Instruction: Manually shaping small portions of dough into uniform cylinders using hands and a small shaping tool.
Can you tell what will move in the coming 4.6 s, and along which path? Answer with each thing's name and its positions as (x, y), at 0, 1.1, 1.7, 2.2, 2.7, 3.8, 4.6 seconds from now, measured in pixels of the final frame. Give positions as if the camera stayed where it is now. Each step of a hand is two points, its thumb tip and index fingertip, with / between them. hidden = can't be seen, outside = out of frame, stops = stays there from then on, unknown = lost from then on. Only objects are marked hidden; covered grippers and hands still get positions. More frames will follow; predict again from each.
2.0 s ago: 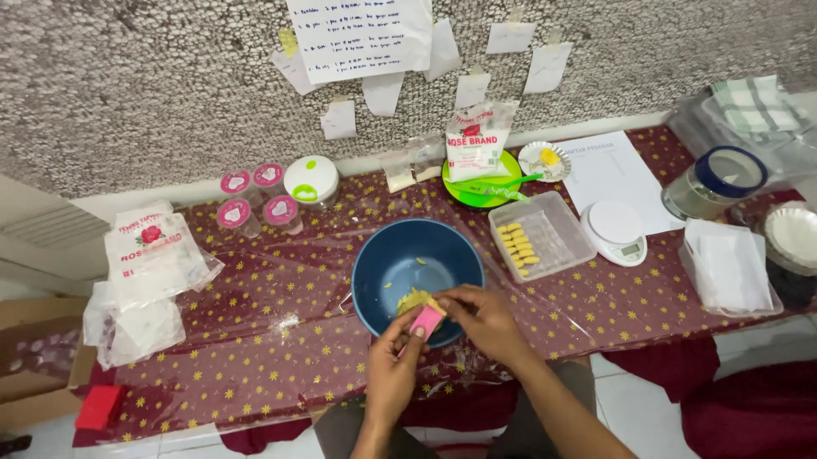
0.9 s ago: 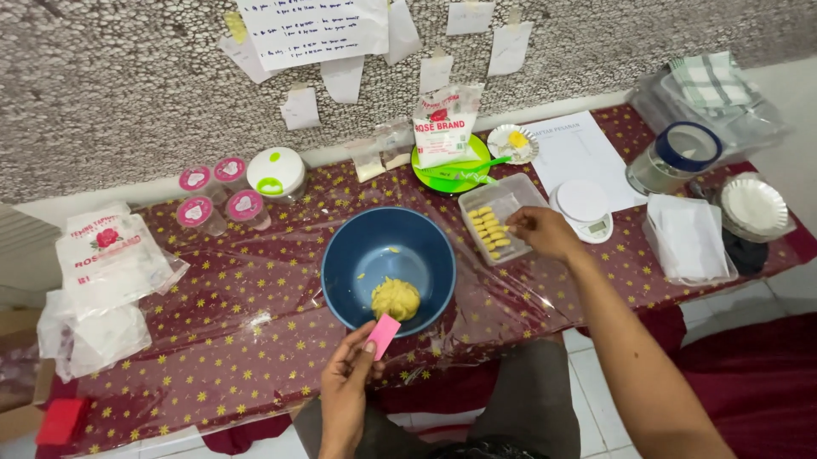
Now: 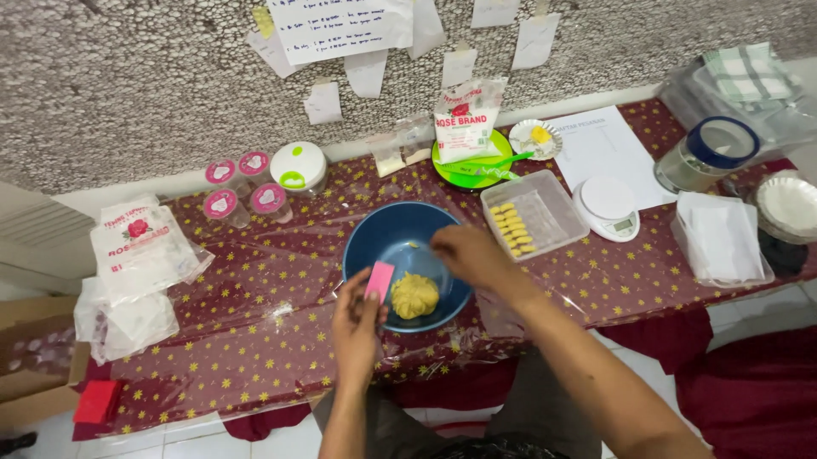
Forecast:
pink shaping tool: (379, 282) hidden hidden (408, 269) (403, 295) (415, 261) (416, 259)
small yellow dough piece: hidden hidden (423, 251) (418, 269) (411, 275) stops
left hand: (374, 298)/(371, 273) (421, 285)/(415, 278) (420, 285)/(414, 277) (408, 283)/(412, 254) (401, 278)/(409, 261) stops
right hand: (441, 254)/(435, 247) (424, 279)/(418, 276) (420, 263)/(417, 251) (419, 275)/(411, 262) (410, 277)/(410, 274) (411, 268)/(408, 250) (411, 265)/(413, 250)

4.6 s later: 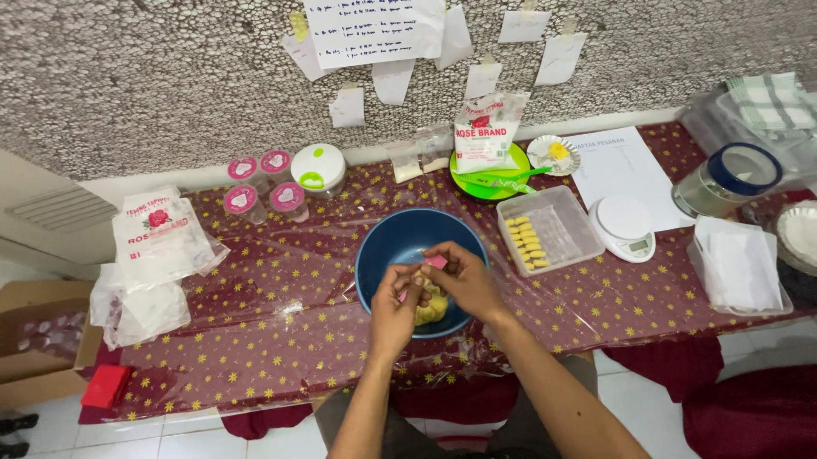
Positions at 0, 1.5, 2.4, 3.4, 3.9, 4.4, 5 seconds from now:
pink shaping tool: (430, 265) (423, 276) (433, 267) (429, 272) (434, 268) (434, 270) (428, 283)

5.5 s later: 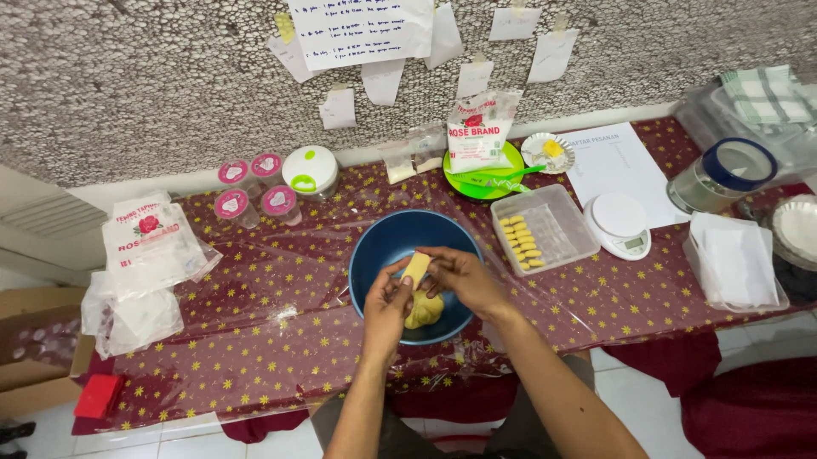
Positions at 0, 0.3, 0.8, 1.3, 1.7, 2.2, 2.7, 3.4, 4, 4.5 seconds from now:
left hand: (406, 281)/(407, 263) (409, 283)/(413, 266) (402, 278)/(411, 264) (411, 276)/(419, 278) (418, 278)/(425, 278) (416, 279)/(424, 280) (413, 280)/(424, 282) (394, 272)/(404, 274) (403, 279)/(413, 263) (399, 275)/(405, 255)
right hand: (431, 268)/(422, 251) (429, 269)/(424, 253) (415, 290)/(417, 249) (431, 265)/(424, 261) (428, 267)/(426, 268) (429, 262)/(428, 269) (433, 260)/(429, 271) (423, 282)/(430, 276) (432, 263)/(429, 253) (420, 283)/(421, 244)

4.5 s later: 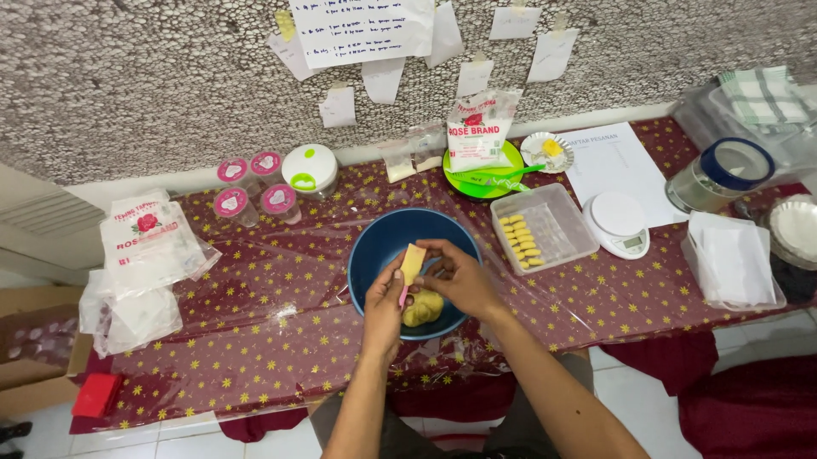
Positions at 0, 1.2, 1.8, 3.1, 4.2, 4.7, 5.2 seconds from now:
pink shaping tool: (407, 280) (411, 281) (421, 268) (417, 273) (425, 270) (415, 268) (417, 271)
small yellow dough piece: (412, 261) (420, 262) (426, 258) (425, 257) (435, 254) (423, 254) (426, 254)
left hand: (397, 274)/(403, 254) (399, 274)/(412, 262) (411, 285)/(412, 257) (406, 293)/(411, 257) (414, 291)/(417, 256) (405, 288)/(407, 258) (407, 288)/(410, 263)
right hand: (419, 282)/(419, 243) (423, 276)/(425, 244) (410, 279)/(426, 237) (420, 274)/(426, 240) (425, 265)/(433, 244) (418, 277)/(426, 239) (424, 266)/(428, 239)

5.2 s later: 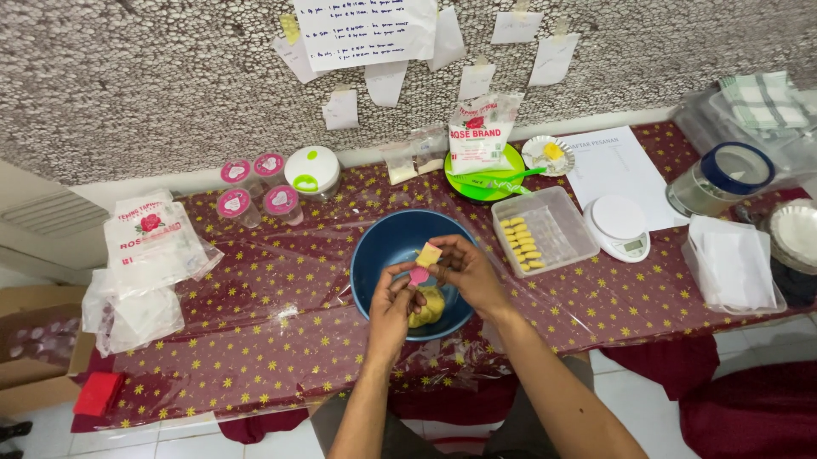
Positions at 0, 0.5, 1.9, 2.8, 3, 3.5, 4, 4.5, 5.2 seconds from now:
right hand: (426, 268)/(430, 241) (428, 263)/(432, 243) (426, 271)/(429, 245) (433, 263)/(430, 246) (432, 264)/(429, 246) (436, 261)/(430, 251) (435, 262)/(430, 253) (435, 261)/(432, 254) (433, 262)/(435, 261)

